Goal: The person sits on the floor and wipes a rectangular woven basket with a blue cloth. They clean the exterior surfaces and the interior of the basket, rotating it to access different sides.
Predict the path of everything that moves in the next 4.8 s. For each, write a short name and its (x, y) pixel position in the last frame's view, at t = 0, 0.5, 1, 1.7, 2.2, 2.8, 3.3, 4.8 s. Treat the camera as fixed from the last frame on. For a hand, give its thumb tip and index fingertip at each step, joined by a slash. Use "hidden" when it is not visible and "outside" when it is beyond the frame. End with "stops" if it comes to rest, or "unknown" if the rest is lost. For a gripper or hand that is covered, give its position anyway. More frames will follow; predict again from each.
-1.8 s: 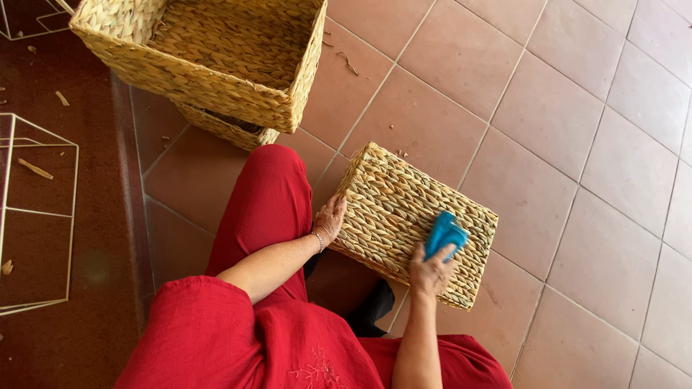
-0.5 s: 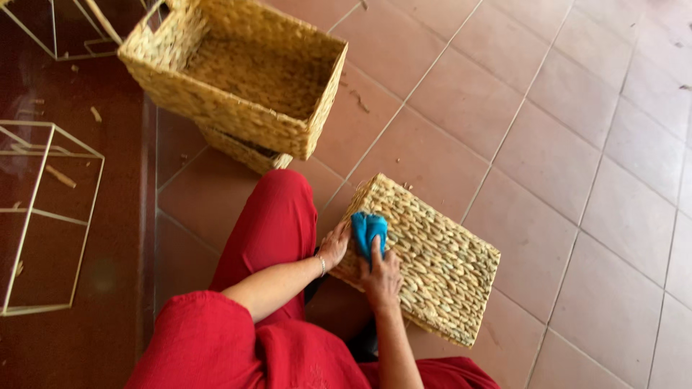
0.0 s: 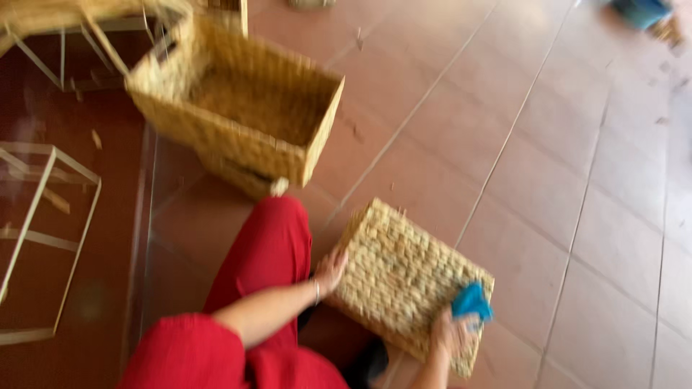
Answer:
rectangular woven basket: (409, 285) (415, 281) (416, 281) (423, 282) (420, 281) (417, 285) stops
blue cloth: (471, 304) (373, 249) (489, 309) (398, 235) (505, 311) (362, 261) (469, 302) (455, 298)
right hand: (453, 298)/(488, 310) (354, 271)/(381, 252) (476, 311)/(513, 326) (390, 259)/(410, 236) (492, 308)/(517, 325) (350, 292)/(370, 265) (454, 318)/(487, 315) (435, 312)/(466, 314)

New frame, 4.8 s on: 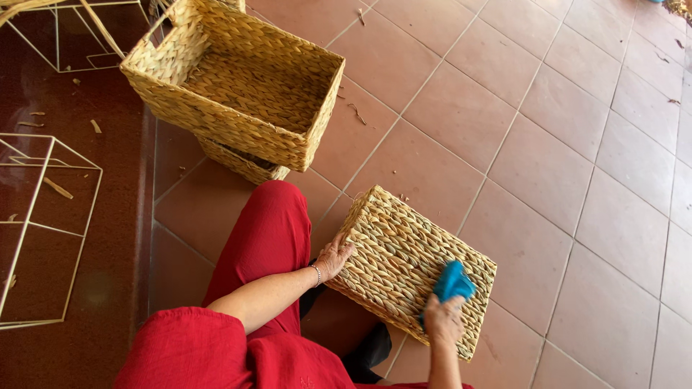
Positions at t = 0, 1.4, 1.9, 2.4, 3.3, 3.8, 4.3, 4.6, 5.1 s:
rectangular woven basket: (413, 270) (416, 269) (417, 268) (418, 270) (418, 268) (417, 265) (413, 268) (407, 265) (441, 229)
blue cloth: (453, 283) (381, 249) (441, 256) (426, 238) (466, 258) (400, 232) (508, 300) (499, 293) (537, 279)
left hand: (359, 241)/(351, 224) (356, 237)/(348, 225) (358, 238)/(348, 225) (357, 238)/(352, 227) (359, 239)/(353, 225) (360, 238)/(350, 222) (361, 239)/(345, 230) (381, 217)/(353, 196) (368, 197)/(358, 189)
right hand: (434, 297)/(464, 298) (370, 276)/(396, 254) (429, 277)/(461, 265) (406, 256)/(438, 243) (450, 263)/(479, 260) (395, 256)/(414, 235) (496, 291)/(518, 311) (506, 282)/(499, 296) (544, 280)/(532, 271)

